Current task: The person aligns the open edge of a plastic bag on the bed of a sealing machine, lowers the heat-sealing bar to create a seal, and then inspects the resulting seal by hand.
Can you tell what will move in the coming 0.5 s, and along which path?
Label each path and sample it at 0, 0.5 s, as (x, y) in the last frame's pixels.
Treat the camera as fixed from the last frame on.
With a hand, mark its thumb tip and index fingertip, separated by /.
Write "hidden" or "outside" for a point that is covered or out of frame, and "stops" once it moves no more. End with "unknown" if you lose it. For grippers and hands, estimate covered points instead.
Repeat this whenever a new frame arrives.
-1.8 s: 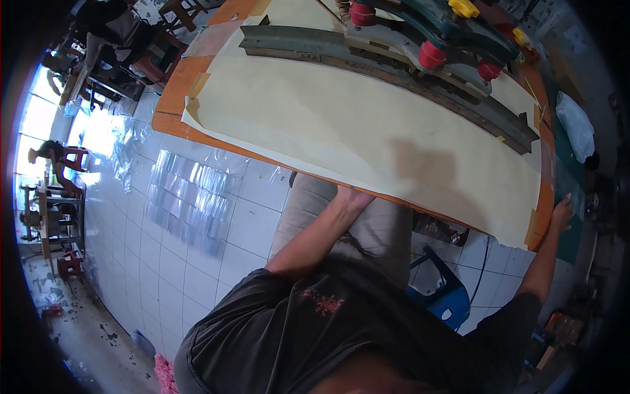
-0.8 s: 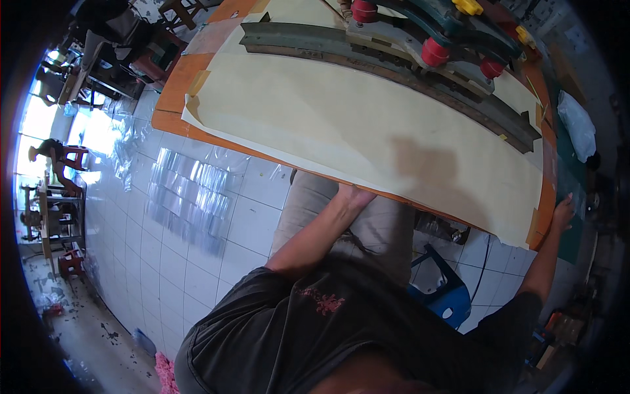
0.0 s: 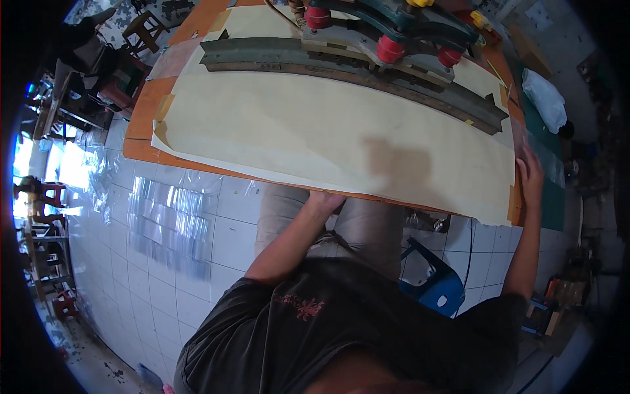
right hand: (524, 157)/(526, 143) (511, 145)/(509, 133)

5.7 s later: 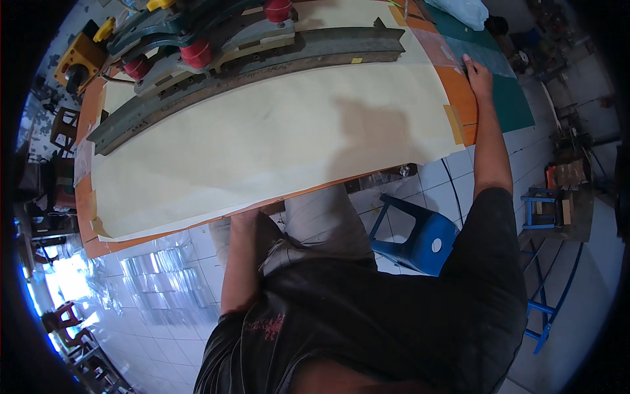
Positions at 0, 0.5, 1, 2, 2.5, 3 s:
right hand: (465, 54)/(468, 57) (465, 54)/(469, 58) (465, 55)/(468, 56) (476, 55)/(478, 58) (483, 56)/(485, 60) (485, 57)/(489, 60)

